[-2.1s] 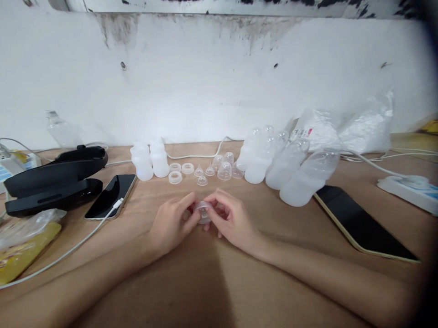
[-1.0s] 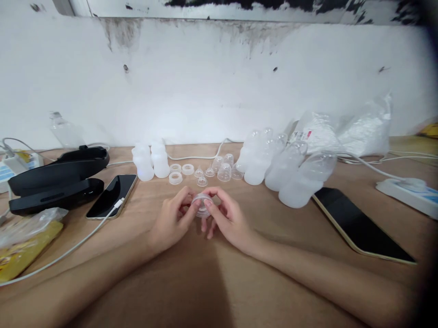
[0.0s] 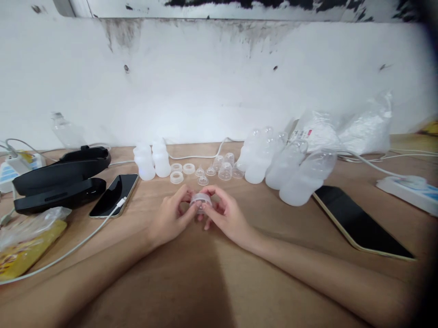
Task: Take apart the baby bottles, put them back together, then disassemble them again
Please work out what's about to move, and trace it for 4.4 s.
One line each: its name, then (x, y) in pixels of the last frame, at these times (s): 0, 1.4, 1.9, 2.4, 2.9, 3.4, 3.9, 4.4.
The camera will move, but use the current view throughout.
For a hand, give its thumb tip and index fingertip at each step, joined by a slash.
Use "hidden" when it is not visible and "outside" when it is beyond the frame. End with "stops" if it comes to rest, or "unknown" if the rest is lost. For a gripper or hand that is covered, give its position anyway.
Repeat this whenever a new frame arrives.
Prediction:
frosted baby bottle body: (161, 161) (161, 161) (161, 161) (161, 161) (162, 161) (186, 198) (186, 193) (190, 201)
bottle collar with clear nipple: (201, 201) (201, 201) (201, 201) (203, 202) (202, 202) (224, 185) (222, 186) (221, 190)
left hand: (200, 204)/(197, 201) (197, 204)/(197, 199) (197, 202)/(197, 200) (195, 206)/(201, 196) (168, 158)/(163, 138) (195, 200)/(187, 177) (191, 202)/(188, 186) (194, 210)/(191, 194)
right hand: (200, 205)/(200, 197) (202, 203)/(207, 194) (202, 200)/(205, 194) (204, 204)/(207, 189) (202, 207)/(206, 183) (227, 187)/(225, 175) (227, 186)/(223, 177) (222, 199)/(223, 182)

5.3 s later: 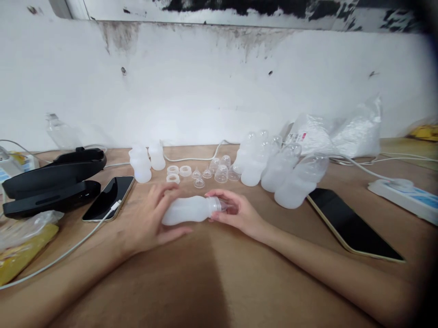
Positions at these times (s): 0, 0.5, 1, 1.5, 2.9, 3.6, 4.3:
frosted baby bottle body: (186, 210) (187, 206) (188, 204) (190, 204) (188, 209) (180, 198) (174, 196)
bottle collar with clear nipple: (215, 207) (216, 204) (217, 202) (218, 203) (211, 201) (199, 183) (192, 178)
clear dome bottle cap: (234, 173) (234, 173) (234, 173) (234, 173) (234, 173) (234, 177) (213, 188)
left hand: (184, 221)/(185, 193) (182, 220)/(183, 193) (179, 217)/(183, 193) (177, 217)/(186, 193) (186, 219)/(185, 199) (179, 209)/(175, 191) (174, 194)/(175, 192)
right hand: (210, 216)/(205, 198) (211, 213)/(207, 194) (211, 214)/(208, 193) (213, 207)/(208, 194) (213, 209)/(207, 181) (238, 177)/(238, 174) (224, 187)/(222, 189)

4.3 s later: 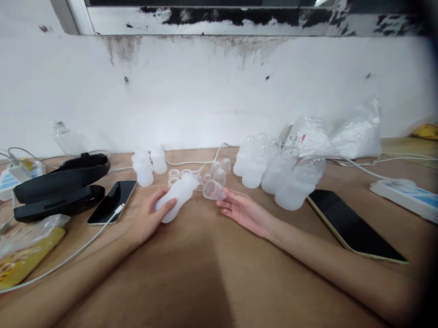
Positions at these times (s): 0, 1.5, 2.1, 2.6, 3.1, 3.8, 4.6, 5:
frosted baby bottle body: (175, 199) (241, 190) (266, 182) stops
bottle collar with clear nipple: (192, 181) (257, 169) (278, 160) hidden hidden (275, 157) stops
clear dome bottle cap: (214, 190) (263, 162) (283, 152) hidden hidden (277, 149) stops
translucent bottle collar ring: (173, 182) (173, 182) (173, 182) (173, 182) (173, 182) (173, 182) (175, 183) (190, 201)
left hand: (175, 197)/(176, 196) (193, 222)/(185, 195) (193, 222)/(188, 204) (192, 222)/(189, 205) (192, 222)/(189, 206) (189, 258)/(201, 216) (183, 202)/(182, 185) (191, 215)/(196, 210)
right hand: (224, 190)/(222, 191) (254, 170)/(248, 163) (270, 160)/(272, 155) (267, 171)/(271, 151) (272, 180)/(272, 157) (213, 252)/(197, 219) (199, 189)/(199, 178) (202, 190)/(202, 189)

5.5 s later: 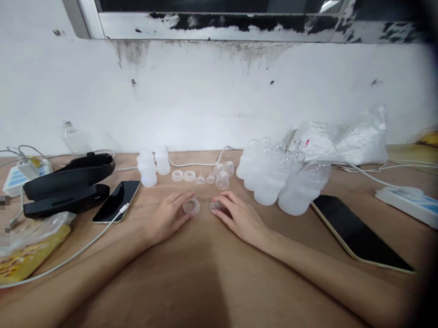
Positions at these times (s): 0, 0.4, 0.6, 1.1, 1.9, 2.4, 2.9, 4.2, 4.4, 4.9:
translucent bottle collar ring: (192, 206) (192, 205) (193, 205) (199, 209) (203, 217) (204, 216) (204, 216) (203, 215) (203, 216) (201, 211)
clear silicone nipple: (215, 206) (215, 203) (215, 203) (209, 205) (204, 211) (204, 210) (204, 211) (203, 213) stops
left hand: (192, 212)/(196, 195) (195, 213)/(189, 198) (195, 213)/(188, 200) (201, 218)/(197, 204) (203, 211)/(203, 208) (204, 213)/(202, 211) (200, 219)/(200, 215) (202, 211)/(203, 215) (202, 211)/(202, 215) (201, 215)/(201, 206)
right hand: (215, 210)/(211, 203) (216, 209)/(213, 197) (216, 209)/(212, 200) (216, 210)/(203, 198) (206, 210)/(203, 208) (206, 212)/(205, 209) (207, 220)/(208, 211) (203, 211)/(203, 210) (203, 210)/(203, 211) (201, 216)/(206, 207)

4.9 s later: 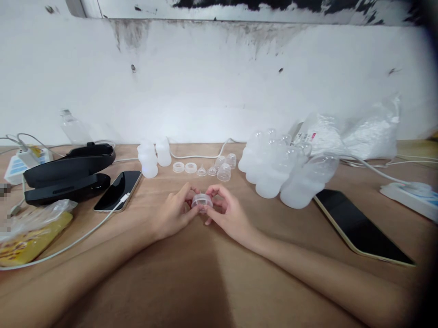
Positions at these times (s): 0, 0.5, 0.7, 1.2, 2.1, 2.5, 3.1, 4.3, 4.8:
translucent bottle collar ring: (202, 201) (204, 199) (203, 200) (203, 201) (203, 203) (203, 206) (205, 204) (220, 183) (218, 197)
clear silicone nipple: (202, 204) (204, 202) (203, 204) (203, 204) (203, 206) (203, 207) (210, 201) (225, 181) (225, 196)
frosted baby bottle body: (149, 161) (149, 161) (149, 161) (149, 161) (149, 161) (149, 161) (149, 161) (192, 194) (189, 204)
left hand: (202, 205)/(202, 197) (198, 203)/(200, 197) (197, 204)/(199, 198) (199, 203)/(199, 199) (200, 204)/(200, 202) (198, 202)/(198, 201) (157, 163)/(135, 145) (195, 195)/(199, 186) (195, 200)/(200, 197)
right hand: (202, 206)/(207, 197) (204, 202)/(210, 197) (204, 204)/(209, 197) (204, 204)/(209, 198) (202, 203)/(210, 198) (203, 202)/(208, 201) (210, 195)/(204, 186) (224, 185)/(222, 172) (215, 207)/(211, 188)

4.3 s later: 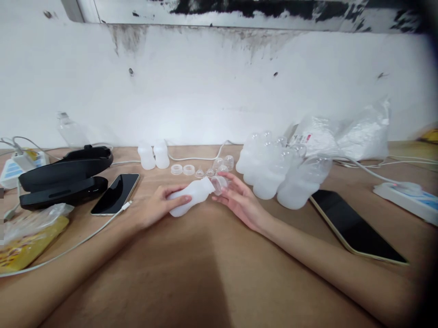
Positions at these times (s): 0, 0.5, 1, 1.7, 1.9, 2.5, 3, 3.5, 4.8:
translucent bottle collar ring: (218, 185) (215, 199) (215, 197) (216, 198) (217, 197) (217, 197) (217, 196) (239, 164) hidden
clear silicone nipple: (222, 183) (223, 198) (223, 197) (225, 198) (226, 197) (226, 197) (236, 180) (247, 162) hidden
frosted baby bottle body: (190, 196) (188, 206) (190, 201) (190, 198) (191, 199) (191, 199) (194, 196) (219, 177) hidden
left hand: (193, 197)/(197, 189) (193, 202)/(198, 199) (191, 210)/(198, 193) (188, 197)/(191, 175) (186, 189)/(189, 187) (186, 192)/(189, 193) (176, 203)/(197, 194) (189, 203)/(190, 178) (191, 226)/(201, 203)
right hand: (222, 187)/(220, 174) (213, 209)/(209, 190) (212, 208)/(209, 189) (212, 204)/(210, 190) (212, 205)/(211, 188) (213, 206)/(212, 188) (213, 196)/(207, 190) (232, 176)/(234, 157) (217, 177)/(213, 163)

